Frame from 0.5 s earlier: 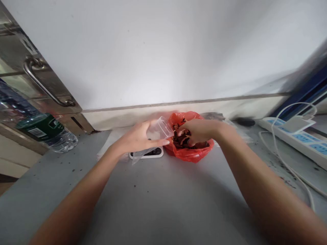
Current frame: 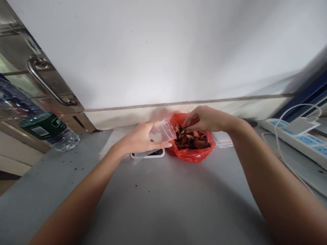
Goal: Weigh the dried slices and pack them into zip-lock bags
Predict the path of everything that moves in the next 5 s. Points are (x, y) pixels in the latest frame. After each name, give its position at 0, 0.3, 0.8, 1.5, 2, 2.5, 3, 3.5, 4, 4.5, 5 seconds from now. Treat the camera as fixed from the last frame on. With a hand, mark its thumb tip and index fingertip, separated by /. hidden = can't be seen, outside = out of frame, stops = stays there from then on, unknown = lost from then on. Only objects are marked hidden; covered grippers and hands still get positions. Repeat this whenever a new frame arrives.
clear zip-lock bag: (157, 136) (156, 137) (142, 114) (154, 137) (149, 139) (149, 139) (149, 139) (146, 137) (145, 136) (146, 136) (150, 136)
pale dried slices: (183, 129) (167, 125) (148, 127) (153, 137) hidden hidden hidden hidden hidden hidden hidden
left hand: (172, 145)/(161, 122) (175, 143)/(167, 121) (145, 109)/(142, 94) (145, 139)/(155, 127) (131, 136)/(141, 122) (132, 136)/(143, 124) (133, 137)/(146, 127) (133, 136)/(148, 128) (136, 138)/(147, 130) (139, 139)/(148, 132) (131, 133)/(142, 125)
right hand: (187, 130)/(186, 133) (171, 130)/(167, 129) (187, 145)/(177, 133) (182, 143)/(181, 143) (184, 144)/(176, 142) (186, 136)/(178, 137) (181, 136)/(176, 135) (157, 144)/(155, 148) (154, 135)/(151, 139) (154, 134)/(151, 138) (171, 136)/(173, 136)

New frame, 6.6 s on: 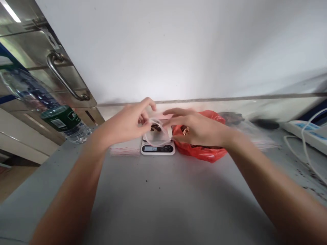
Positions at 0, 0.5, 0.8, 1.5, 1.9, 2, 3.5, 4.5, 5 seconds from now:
clear zip-lock bag: (158, 133) (162, 130) (166, 134) (164, 128) (153, 137) (153, 139) (160, 128) (161, 128) (167, 134)
pale dried slices: (156, 128) (159, 144) (167, 150) (161, 145) (144, 150) (143, 152) (161, 144) (158, 145) (160, 149)
dark dried slice: hidden hidden hidden hidden hidden hidden (174, 126) (170, 138) (178, 143)
left hand: (151, 125)/(155, 114) (159, 121)/(156, 112) (158, 122)/(153, 113) (155, 112)/(147, 118) (160, 122)/(151, 122) (161, 125)/(153, 124) (159, 113)/(151, 115) (157, 110)/(156, 113) (168, 114)/(170, 116)
right hand: (174, 136)/(162, 133) (165, 120)/(180, 125) (164, 120)/(184, 119) (174, 111)/(187, 114) (215, 139)/(210, 139) (212, 136)/(211, 137) (174, 117)/(181, 120) (172, 119)/(177, 115) (164, 121)/(173, 124)

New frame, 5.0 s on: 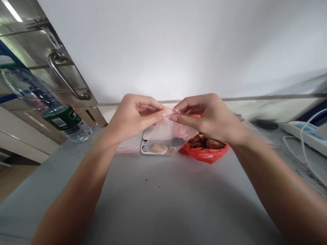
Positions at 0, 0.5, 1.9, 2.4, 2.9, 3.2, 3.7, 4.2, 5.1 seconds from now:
clear zip-lock bag: (167, 133) (165, 135) (190, 134) (269, 97) (244, 123) stops
bunch of brown dried slices: hidden hidden hidden hidden hidden hidden hidden (192, 131) (197, 124)
left hand: (168, 114)/(170, 116) (169, 114)/(169, 124) (193, 109)/(195, 117) (202, 131)/(203, 137) (212, 149)/(210, 147) (205, 155)/(200, 146) (175, 143)/(176, 154) (198, 158)/(189, 152) (179, 139)/(178, 145)
right hand: (164, 120)/(173, 124) (165, 117)/(171, 125) (181, 143)/(178, 143) (273, 107)/(253, 95) (243, 116)/(238, 124) (221, 125)/(216, 128) (193, 142)/(185, 138) (199, 136)/(195, 139) (203, 127)/(198, 128)

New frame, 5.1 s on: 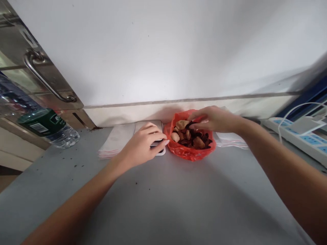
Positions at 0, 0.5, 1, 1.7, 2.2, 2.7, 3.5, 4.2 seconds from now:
bunch of brown dried slices: (185, 125) (153, 119) (147, 131) stops
left hand: (167, 140)/(166, 146) (134, 134)/(137, 137) (129, 138)/(133, 140) (129, 139)/(132, 141) (125, 138)/(129, 139) (127, 138)/(130, 140) (128, 140)/(131, 144) (127, 141)/(130, 144)
right hand: (191, 127)/(187, 128) (159, 120)/(156, 120) (152, 131)/(150, 130) (159, 124)/(152, 119) (160, 125)/(153, 122) (177, 128)/(179, 132) (188, 132)/(190, 131) (153, 126)/(151, 124)

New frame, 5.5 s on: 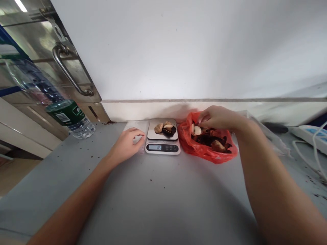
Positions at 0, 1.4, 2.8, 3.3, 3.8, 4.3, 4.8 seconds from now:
clear zip-lock bag: hidden hidden (133, 135) (133, 135) (134, 132) (141, 120) (139, 129)
left hand: (145, 136)/(146, 141) (145, 136)/(146, 141) (130, 148)/(135, 144) (127, 137)/(129, 142) (129, 125)/(133, 126) (137, 115)/(138, 116) (150, 139)/(141, 105)
right hand: (206, 128)/(206, 128) (170, 120)/(170, 124) (201, 124)/(211, 126) (181, 119)/(182, 118) (146, 130)/(135, 123) (144, 122)/(146, 121) (138, 128)/(140, 126)

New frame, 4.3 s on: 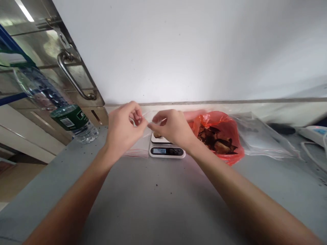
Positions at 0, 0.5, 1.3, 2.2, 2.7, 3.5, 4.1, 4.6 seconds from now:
clear zip-lock bag: (145, 124) (143, 132) (146, 135) (148, 138) (146, 135) (144, 135) (150, 135) (198, 135)
bunch of brown dried slices: (158, 134) (162, 132) (167, 130) (171, 126) (154, 129) (139, 141) (151, 137) (200, 144)
left hand: (142, 120)/(142, 120) (155, 143)/(145, 109) (155, 144)/(148, 119) (159, 148)/(151, 123) (160, 142)/(153, 118) (153, 140)/(146, 117) (153, 114)/(155, 100) (208, 116)/(199, 124)
right hand: (148, 126)/(151, 125) (143, 133)/(145, 130) (171, 136)/(164, 133) (168, 129)/(164, 126) (152, 135)/(147, 136) (164, 134)/(159, 133) (169, 127)/(162, 129) (223, 116)/(233, 123)

